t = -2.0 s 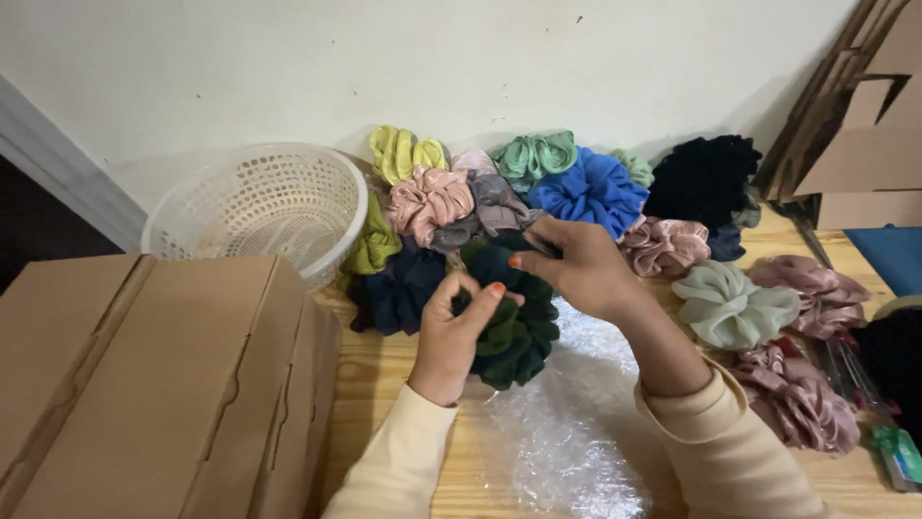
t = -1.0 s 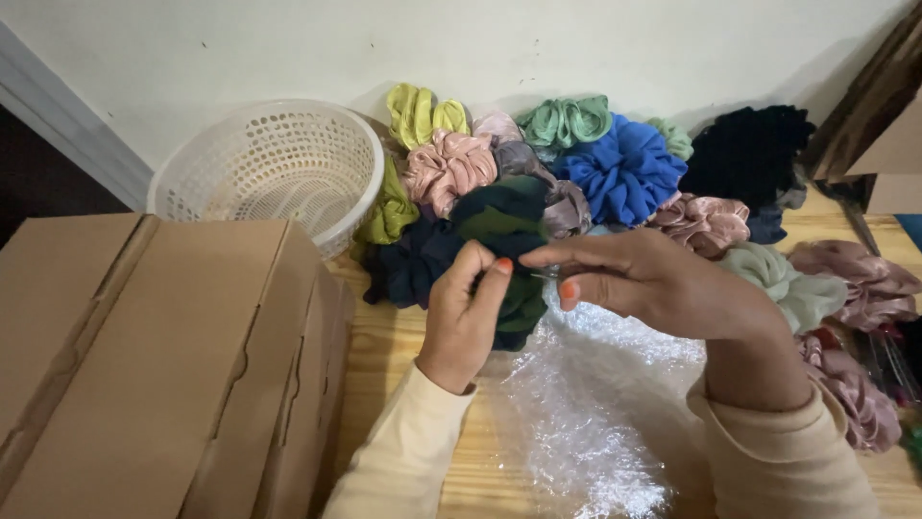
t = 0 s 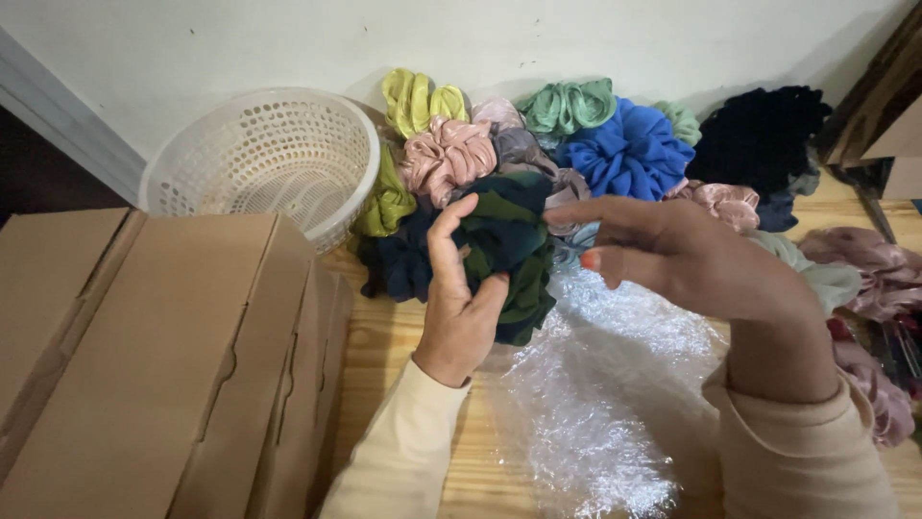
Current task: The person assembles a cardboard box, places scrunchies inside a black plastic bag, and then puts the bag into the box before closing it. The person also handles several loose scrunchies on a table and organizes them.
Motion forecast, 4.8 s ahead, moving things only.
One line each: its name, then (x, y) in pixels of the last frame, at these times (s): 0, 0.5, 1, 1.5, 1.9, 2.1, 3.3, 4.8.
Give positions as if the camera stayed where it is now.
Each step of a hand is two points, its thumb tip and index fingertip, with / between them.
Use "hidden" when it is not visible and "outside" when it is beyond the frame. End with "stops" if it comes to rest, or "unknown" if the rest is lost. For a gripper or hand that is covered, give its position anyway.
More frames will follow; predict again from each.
thin metal pin tool: (571, 245) (559, 256) (547, 268) (556, 244) (546, 254) (551, 251) (560, 245) (568, 248)
left hand: (495, 275)/(473, 204) (511, 257)/(486, 250) (504, 265)/(480, 241) (504, 271)/(499, 237) (520, 266)/(502, 271) (510, 269)/(492, 269) (511, 279)/(517, 275) (498, 277)/(477, 229)
right hand: (591, 261)/(547, 222) (565, 314)/(510, 271) (562, 274)/(520, 260) (581, 247)/(538, 230) (558, 263)/(527, 249) (565, 260)/(534, 248) (583, 257)/(553, 227) (580, 259)/(547, 250)

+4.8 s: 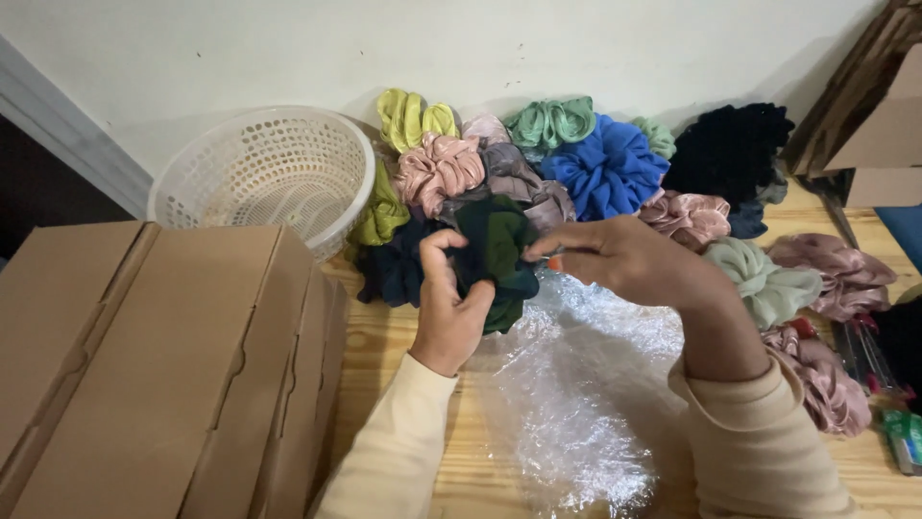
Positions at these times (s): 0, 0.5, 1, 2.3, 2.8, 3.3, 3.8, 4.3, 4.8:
thin metal pin tool: (547, 255) (541, 243) (558, 244) (532, 285) (537, 254) (543, 274) (537, 252) (550, 240) (540, 284)
left hand: (485, 283)/(466, 238) (489, 286)/(484, 207) (497, 290)/(513, 276) (513, 277)/(493, 233) (516, 281)/(501, 261) (508, 270)/(492, 280) (515, 281)/(493, 287) (506, 280)/(489, 262) (505, 281)/(514, 252)
right hand: (558, 265)/(529, 257) (557, 246)/(528, 245) (584, 257)/(554, 237) (548, 292)/(507, 256) (557, 258)/(529, 251) (554, 281)/(515, 253) (553, 261)/(530, 251) (567, 253)/(541, 222) (554, 291)/(514, 271)

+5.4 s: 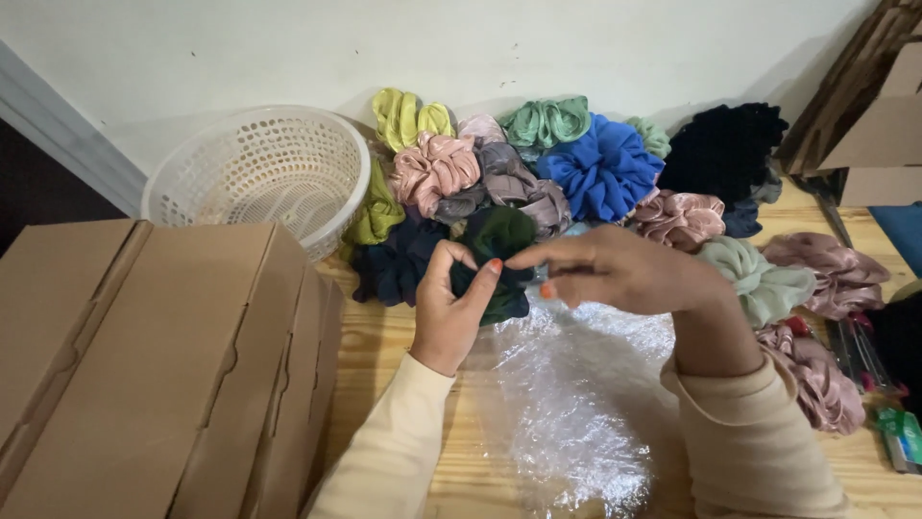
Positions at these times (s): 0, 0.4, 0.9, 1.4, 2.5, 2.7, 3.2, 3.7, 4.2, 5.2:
thin metal pin tool: (533, 283) (529, 256) (541, 270) (533, 262) (538, 257) (538, 255) (521, 285) (516, 262) (532, 254) (531, 266)
left hand: (495, 263)/(475, 267) (497, 268)/(478, 268) (494, 273)/(495, 230) (508, 276)/(483, 275) (508, 280)/(504, 255) (507, 280)/(503, 258) (491, 262)/(478, 277) (496, 269)/(466, 268) (490, 270)/(480, 223) (506, 273)/(486, 277)
right hand: (544, 289)/(502, 264) (543, 262)/(515, 258) (551, 281)/(505, 257) (548, 269)/(516, 254) (555, 269)/(523, 251) (555, 264)/(530, 250) (531, 292)/(492, 262) (529, 272)/(508, 259) (550, 267)/(524, 245) (541, 276)/(512, 262)

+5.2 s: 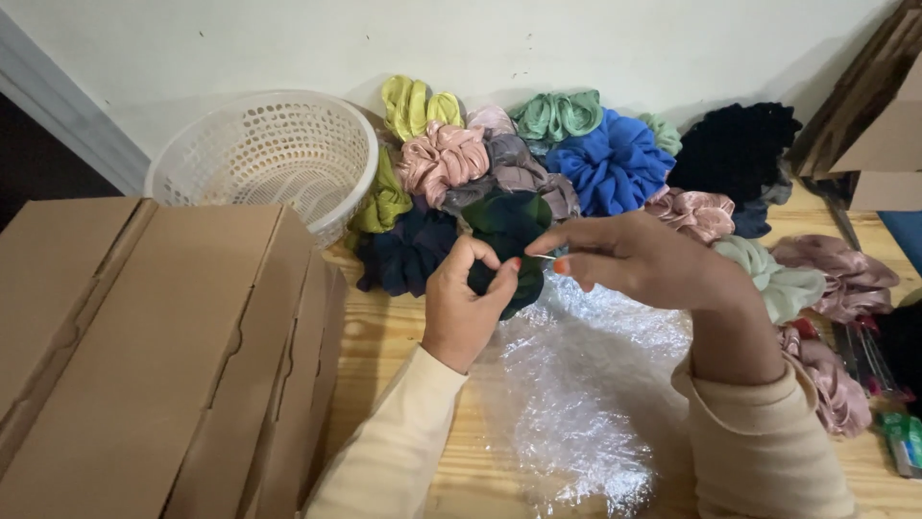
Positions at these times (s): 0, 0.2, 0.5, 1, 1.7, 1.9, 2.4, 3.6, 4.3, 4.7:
dark green and navy scrunchie: (506, 251) (508, 251) (506, 251) (508, 252) (509, 253) (507, 249) (509, 248) (490, 241) (498, 246) (505, 251)
thin metal pin tool: (543, 257) (540, 250) (552, 241) (539, 278) (562, 235) (550, 251) (572, 212) (548, 239) (544, 249) (545, 250)
left hand: (515, 265)/(495, 268) (517, 267)/(495, 269) (511, 265)/(491, 266) (506, 260)/(509, 236) (516, 262)/(498, 268) (514, 264)/(490, 265) (516, 266)/(499, 209) (487, 270)/(491, 250) (506, 265)/(479, 240) (512, 272)/(502, 246)
right hand: (553, 267)/(524, 252) (552, 261)/(526, 251) (566, 255)/(545, 223) (555, 280)/(511, 247) (580, 248)/(553, 217) (569, 261)/(539, 235) (577, 228)/(556, 202) (546, 256)/(535, 259) (567, 250)/(534, 244) (577, 242)/(550, 215)

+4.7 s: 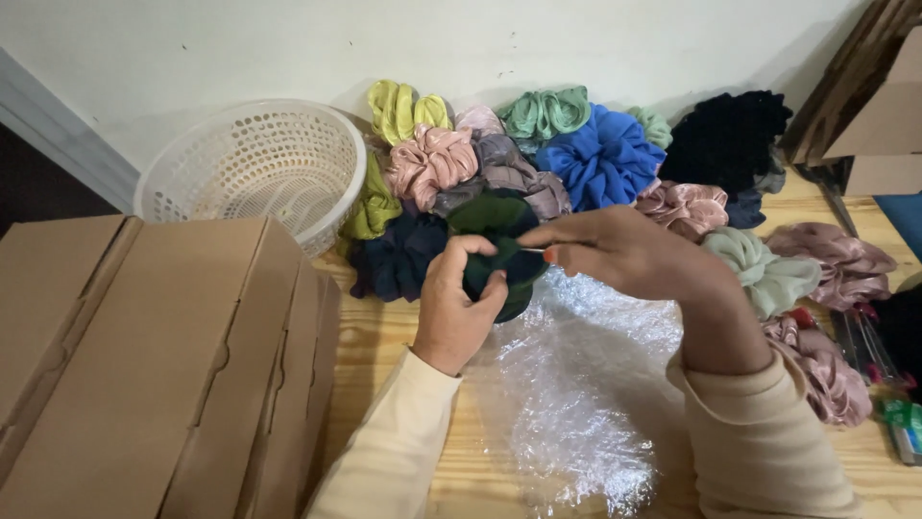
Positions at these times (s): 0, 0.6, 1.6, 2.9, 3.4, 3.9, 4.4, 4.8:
thin metal pin tool: (534, 251) (524, 249) (529, 264) (541, 232) (552, 220) (535, 253) (535, 246) (553, 234)
left hand: (503, 273)/(492, 248) (507, 288)/(502, 279) (502, 278)/(491, 267) (497, 281)/(501, 257) (496, 282)/(498, 263) (503, 283)/(469, 204) (501, 290)/(509, 256) (499, 287)/(501, 255)
right hand: (566, 242)/(538, 215) (538, 250)/(516, 242) (547, 258)/(508, 247) (562, 246)/(535, 219) (568, 237)/(539, 202) (551, 256)/(514, 236) (556, 259)/(526, 233) (570, 244)/(542, 211)

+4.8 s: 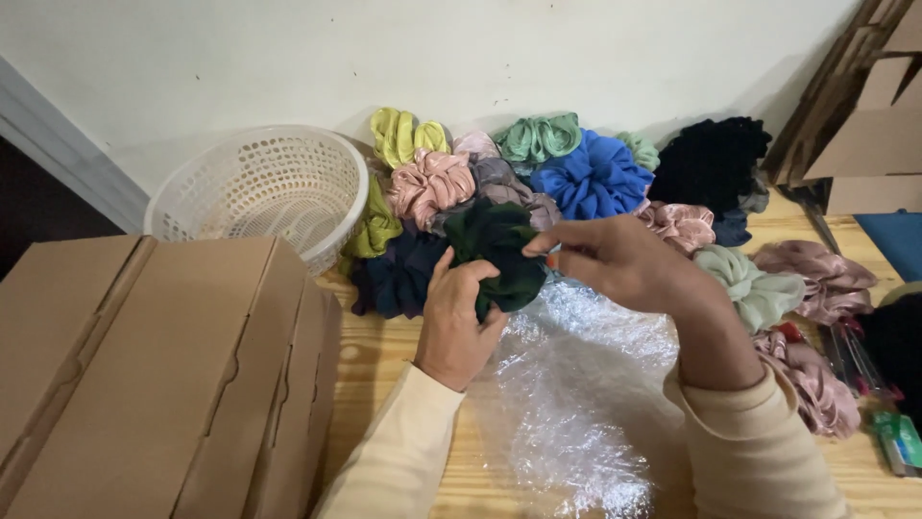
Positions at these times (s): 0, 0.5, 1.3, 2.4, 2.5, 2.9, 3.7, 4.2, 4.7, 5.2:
thin metal pin tool: (545, 252) (531, 251) (535, 255) (524, 247) (526, 246) (541, 233) (535, 243) (536, 251) (535, 247) (534, 242)
left hand: (495, 304)/(497, 272) (499, 306)/(489, 280) (500, 310)/(499, 264) (498, 306)/(498, 268) (498, 306)/(499, 268) (499, 306)/(499, 267) (496, 310)/(502, 261) (494, 312)/(505, 265) (517, 315)/(509, 263) (503, 289)/(485, 274)
right hand: (561, 261)/(534, 230) (545, 260)/(520, 239) (554, 264)/(525, 245) (538, 250)/(513, 238) (538, 251)/(515, 239) (557, 248)/(535, 223) (545, 254)/(527, 255) (550, 256)/(531, 238) (548, 248)/(549, 229) (521, 256)/(517, 250)

